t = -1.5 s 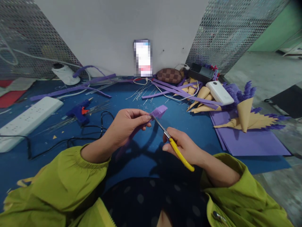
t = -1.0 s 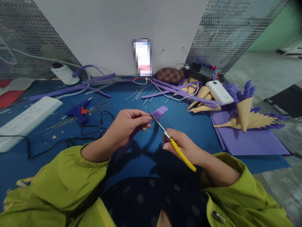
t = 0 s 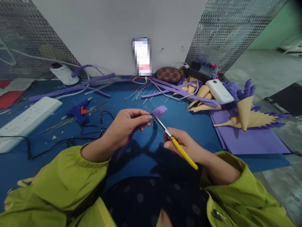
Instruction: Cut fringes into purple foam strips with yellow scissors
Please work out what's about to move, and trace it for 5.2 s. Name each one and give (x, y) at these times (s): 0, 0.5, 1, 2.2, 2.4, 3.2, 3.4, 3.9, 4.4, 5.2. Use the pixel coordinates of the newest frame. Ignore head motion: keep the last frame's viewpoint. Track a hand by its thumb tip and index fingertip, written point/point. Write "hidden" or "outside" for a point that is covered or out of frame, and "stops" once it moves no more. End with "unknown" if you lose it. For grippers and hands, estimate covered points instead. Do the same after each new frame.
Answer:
right hand: (162, 145)/(170, 145) (159, 149)/(167, 142) (160, 145)/(169, 145) (161, 146)/(169, 146) (161, 150)/(168, 146) (163, 147)/(170, 147) (162, 146)/(170, 146) (160, 152)/(167, 144) (161, 148)/(169, 146) (162, 146)/(170, 146)

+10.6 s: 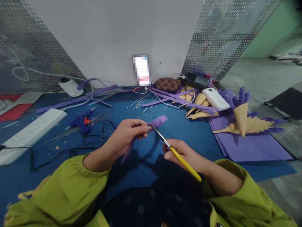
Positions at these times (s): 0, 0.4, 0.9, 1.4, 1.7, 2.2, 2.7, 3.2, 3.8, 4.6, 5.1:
yellow-handled scissors: (173, 150) (169, 148) (164, 143) (166, 144) (166, 143) (167, 144) (167, 144) (168, 141) (167, 145) stops
fringed purple foam strip: (157, 122) (152, 121) (146, 115) (150, 117) stops
left hand: (154, 128)/(150, 132) (151, 125)/(148, 128) (145, 119)/(142, 124) (148, 121)/(147, 126) (147, 122)/(147, 126) (149, 123)/(148, 127) (149, 123)/(148, 128) (149, 122)/(148, 126) (150, 122)/(148, 124) (149, 122)/(148, 126) (150, 124)/(148, 127)
right hand: (163, 157)/(170, 157) (157, 155)/(165, 153) (156, 150)/(161, 151) (157, 149)/(163, 151) (158, 148)/(163, 151) (158, 149)/(163, 152) (158, 148)/(164, 152) (161, 145)/(164, 150) (155, 153)/(163, 148) (156, 150)/(164, 151) (156, 149)/(164, 152)

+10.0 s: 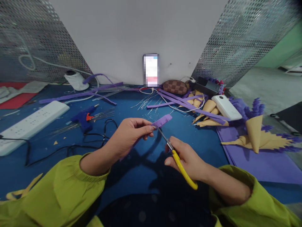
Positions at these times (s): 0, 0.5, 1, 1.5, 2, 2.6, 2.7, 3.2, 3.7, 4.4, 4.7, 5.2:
right hand: (164, 161)/(168, 155) (163, 160)/(171, 158) (164, 160)/(171, 158) (164, 160)/(170, 160) (167, 160)/(172, 162) (166, 161)/(170, 161) (167, 160)/(171, 162) (166, 160)/(170, 160) (168, 159)/(172, 162) (164, 161)/(171, 157) (165, 162)/(171, 158) (165, 160)/(173, 160)

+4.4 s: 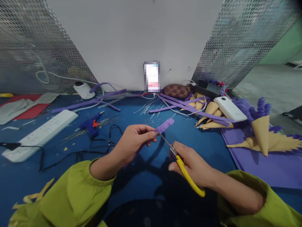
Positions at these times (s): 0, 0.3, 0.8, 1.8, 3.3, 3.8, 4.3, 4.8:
yellow-handled scissors: (178, 159) (178, 159) (179, 159) (181, 158) (178, 159) (181, 158) (183, 157) (181, 189)
fringed purple foam strip: (162, 128) (162, 128) (161, 128) (164, 129) (163, 129) (164, 128) (149, 137) (153, 149)
left hand: (161, 135)/(158, 134) (159, 135)/(157, 135) (159, 135)/(157, 136) (161, 135)/(158, 137) (161, 136)/(158, 137) (162, 136)/(158, 138) (139, 121)/(138, 112) (150, 159)/(149, 161)
right hand: (166, 165)/(173, 161) (167, 166)/(174, 162) (167, 165)/(176, 164) (173, 165)/(178, 167) (168, 168)/(176, 164) (173, 165)/(177, 167) (173, 161)/(175, 161) (178, 207)/(173, 197)

